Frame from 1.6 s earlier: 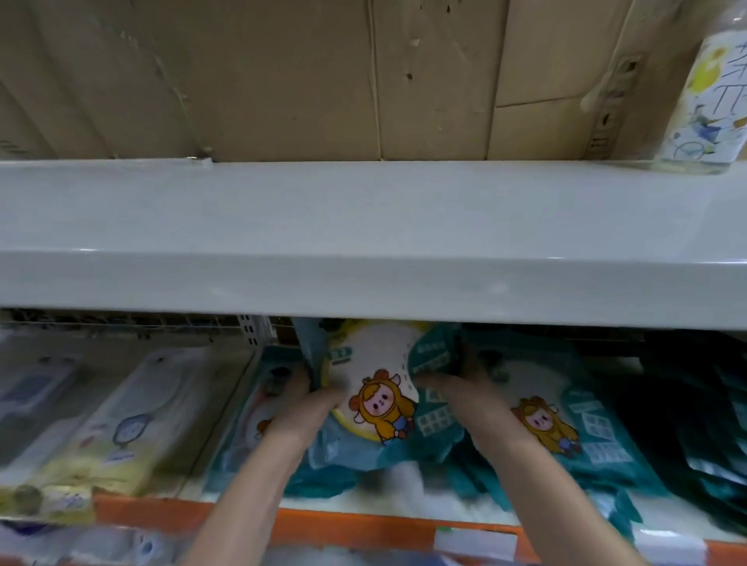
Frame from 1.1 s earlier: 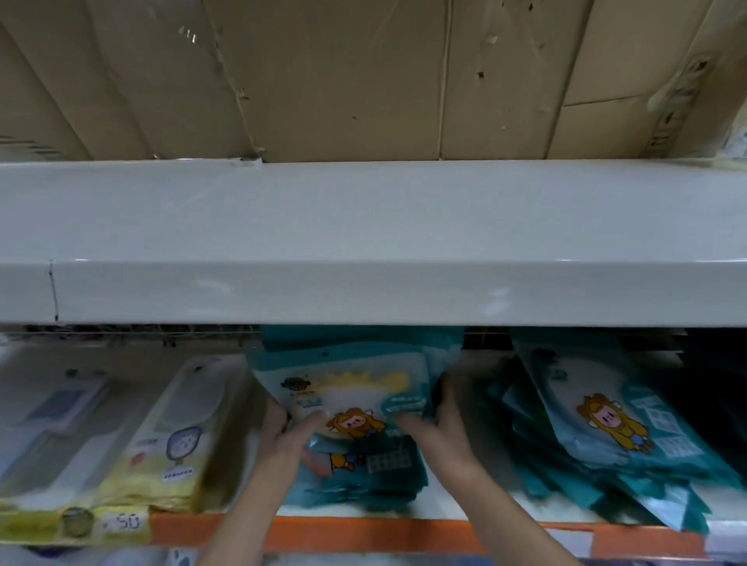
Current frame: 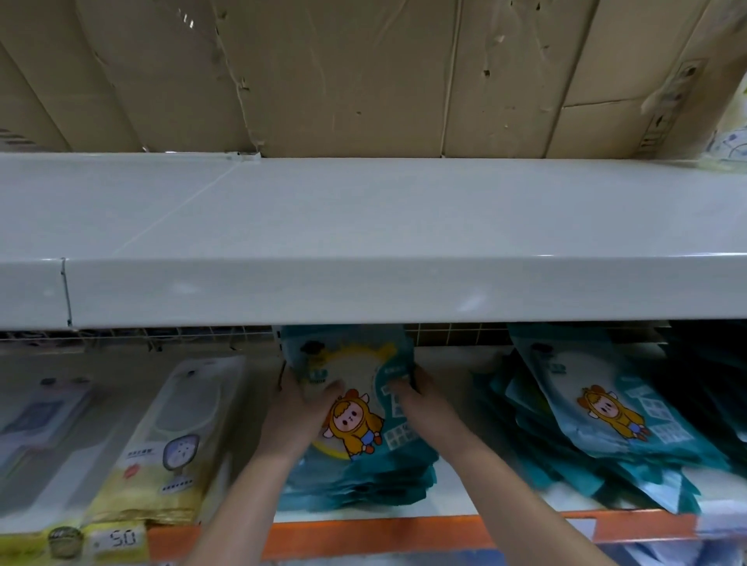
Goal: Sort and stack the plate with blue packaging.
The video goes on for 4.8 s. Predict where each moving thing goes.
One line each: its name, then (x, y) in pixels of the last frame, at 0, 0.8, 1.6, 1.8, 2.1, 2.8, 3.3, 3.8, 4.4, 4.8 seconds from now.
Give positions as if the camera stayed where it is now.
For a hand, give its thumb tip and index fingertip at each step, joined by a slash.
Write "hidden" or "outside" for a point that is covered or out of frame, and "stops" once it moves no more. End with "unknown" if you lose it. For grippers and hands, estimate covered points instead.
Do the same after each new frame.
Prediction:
teal packs with yellow plate: (348, 403) (352, 415) (360, 423) (360, 423) (360, 423) (360, 423) (360, 423) (360, 423) hidden hidden
teal packs with white plate: (605, 397) (605, 397) (588, 393) (596, 393) (588, 395) (590, 397) (439, 376) (360, 379) (351, 397) (357, 400)
left hand: (350, 376)/(311, 360) (340, 393)/(302, 373) (511, 378)/(510, 398) (535, 377)/(523, 383) (541, 372)/(535, 392) (559, 376)/(544, 381) (416, 336)/(386, 320) (345, 382)/(329, 359) (336, 383)/(289, 371) (339, 387)/(315, 384)
right hand: (391, 375)/(388, 366) (404, 400)/(401, 392) (615, 366)/(622, 370) (614, 380)/(640, 394) (605, 382)/(633, 391) (614, 384)/(613, 367) (465, 361)/(465, 323) (393, 376)/(408, 339) (388, 391)/(405, 379) (395, 381)/(407, 371)

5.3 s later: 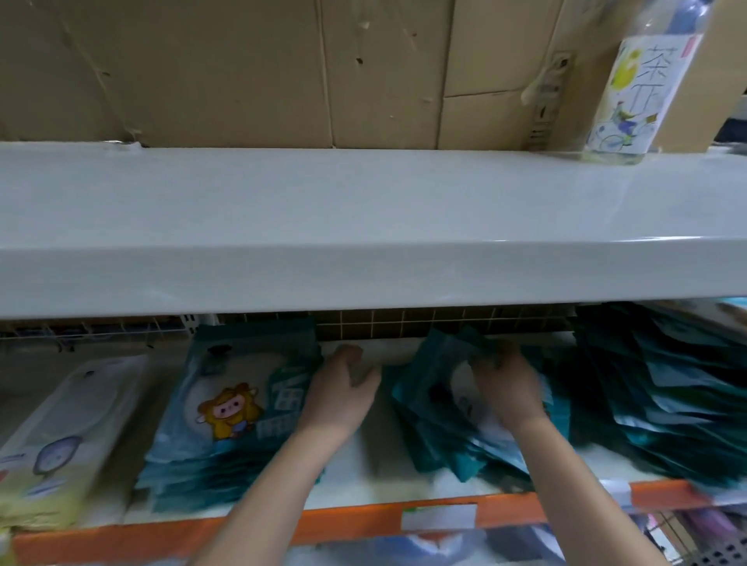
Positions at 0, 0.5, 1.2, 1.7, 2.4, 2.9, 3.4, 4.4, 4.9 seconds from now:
teal packs with white plate: (484, 399) (479, 404) (478, 400) (482, 400) (345, 352) (229, 359) (236, 376) (246, 387) (233, 389)
left hand: (374, 366)/(366, 353) (427, 391)/(420, 388) (452, 386)/(446, 390) (443, 400)/(445, 407) (306, 328)/(285, 309) (208, 375)/(185, 352) (211, 372)/(197, 388) (230, 376)/(213, 348) (311, 341)/(296, 329)
right hand: (472, 358)/(489, 350) (507, 386)/(534, 371) (514, 395)/(540, 396) (508, 390)/(524, 379) (392, 326)/(394, 306) (269, 357)/(292, 320) (270, 371)/(300, 358) (294, 349)/(290, 351) (403, 352)/(404, 349)

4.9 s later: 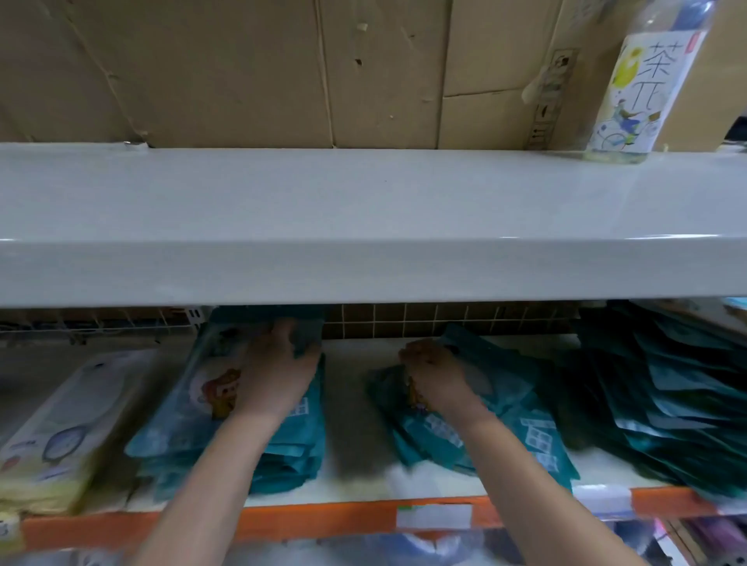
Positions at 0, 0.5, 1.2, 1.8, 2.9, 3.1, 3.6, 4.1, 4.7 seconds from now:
teal packs with white plate: (455, 394) (445, 396) (447, 392) (465, 379) (238, 365) (241, 364) (227, 370) stops
teal packs with white plate: hidden hidden hidden hidden (468, 428) (468, 428) (500, 417) (477, 410) (460, 374)
left hand: (311, 338)/(297, 326) (438, 386)/(394, 356) (446, 378)/(407, 379) (463, 381)/(422, 347) (214, 357)/(202, 347) (214, 355)/(188, 334) (399, 361)/(386, 344) (452, 391)/(447, 400) (431, 396)/(400, 360)
right hand: (402, 350)/(404, 347) (500, 393)/(542, 404) (483, 404)/(497, 367) (502, 392)/(513, 361) (287, 361)/(309, 342) (292, 355)/(307, 341) (465, 385)/(494, 382) (503, 398)/(522, 397) (474, 385)/(483, 356)

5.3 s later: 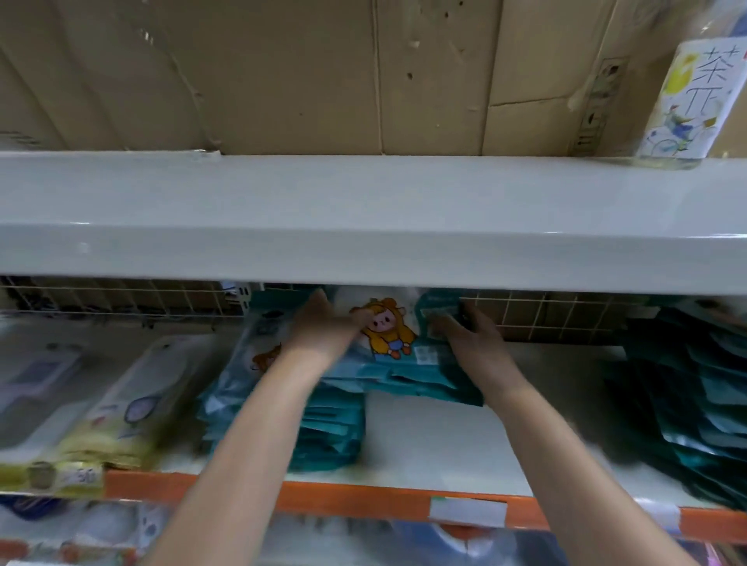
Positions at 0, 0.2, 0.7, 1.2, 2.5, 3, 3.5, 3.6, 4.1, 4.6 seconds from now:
teal packs with white plate: (391, 327) (309, 319) (291, 335) stops
teal packs with pink plate: outside outside outside outside outside outside (737, 344) (678, 348) (550, 376) (542, 407)
left hand: (373, 303)/(332, 292) (297, 300)/(274, 300) (282, 327)/(256, 333) (334, 310)/(313, 300) outside (732, 329)/(742, 343) (659, 320)/(638, 313) (610, 326)/(587, 311) (514, 401)/(481, 369) (510, 407)/(474, 391)
right hand: (431, 311)/(431, 307) (357, 310)/(354, 306) (329, 333)/(344, 331) (398, 322)/(402, 313) outside outside (727, 309)/(727, 305) (683, 321)/(686, 310) (569, 400)/(568, 372) (558, 420)/(554, 392)

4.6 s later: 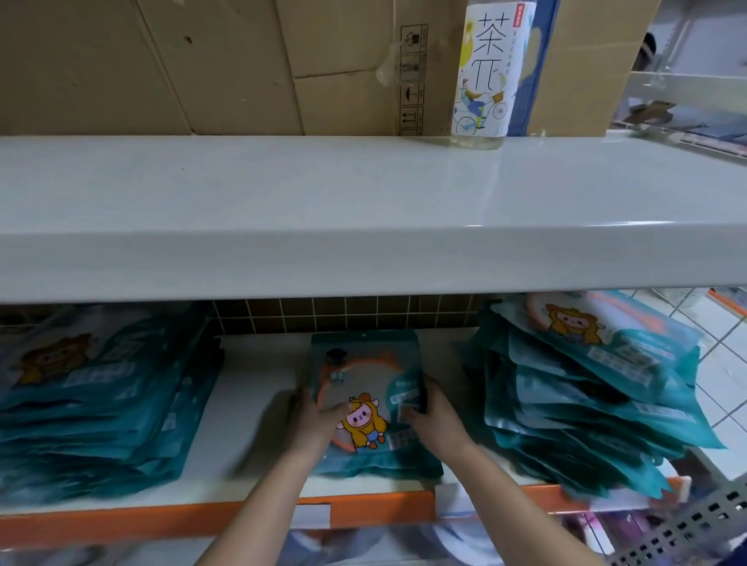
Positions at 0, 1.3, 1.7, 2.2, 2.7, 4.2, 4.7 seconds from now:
teal packs with pink plate: (366, 403) (370, 426) (370, 426) (370, 426) (370, 426) hidden hidden
teal packs with pink plate: (593, 329) (606, 329) (580, 325) (399, 345) (358, 370) (374, 419) (374, 419)
teal packs with white plate: hidden hidden hidden (606, 370) (606, 370) (593, 359) (589, 361)
left hand: (353, 402)/(327, 386) (531, 324)/(521, 332) (528, 320)/(517, 325) (366, 356)/(343, 318) (330, 398)/(304, 362) (507, 330)/(493, 365) (559, 341)/(545, 329)
right hand: (402, 410)/(406, 381) (617, 342)/(666, 361) (600, 337)/(645, 337) (437, 351)/(444, 323) (393, 385)/(404, 354) (629, 339)/(650, 337) (597, 348)/(639, 355)

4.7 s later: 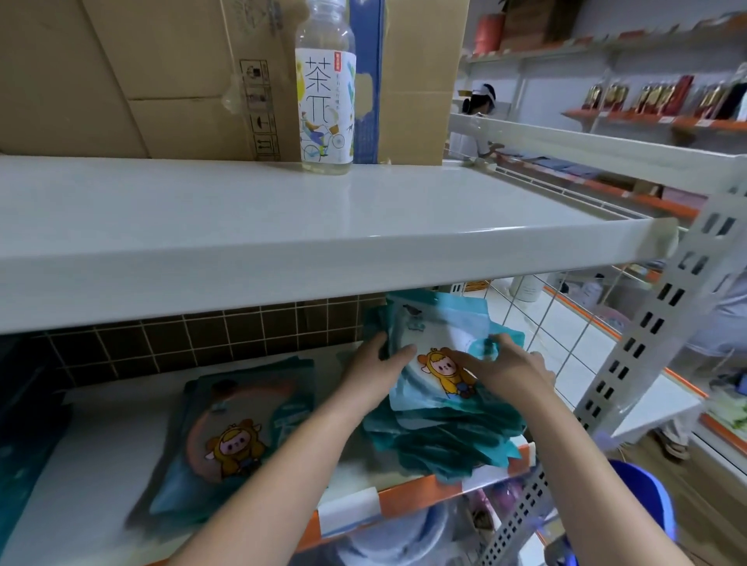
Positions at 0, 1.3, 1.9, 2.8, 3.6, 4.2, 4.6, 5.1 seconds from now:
teal packs with white plate: (441, 356) (206, 396) (221, 396) (238, 417) (230, 427) stops
teal packs with pink plate: hidden (457, 360) (457, 360) (457, 360) (430, 359) (435, 357) (389, 348) (236, 378)
left hand: (413, 341)/(406, 333) (193, 382)/(167, 339) (223, 382)/(194, 355) (300, 353)/(279, 340) (397, 347)/(396, 356) (408, 345)/(397, 340) (357, 332)/(354, 321) (211, 390)/(187, 347)
right hand: (446, 343)/(483, 345) (275, 364)/(293, 314) (280, 382)/(287, 348) (346, 323)/(347, 319) (448, 367)/(476, 348) (452, 350)/(477, 353) (419, 330)/(436, 312) (280, 382)/(288, 341)

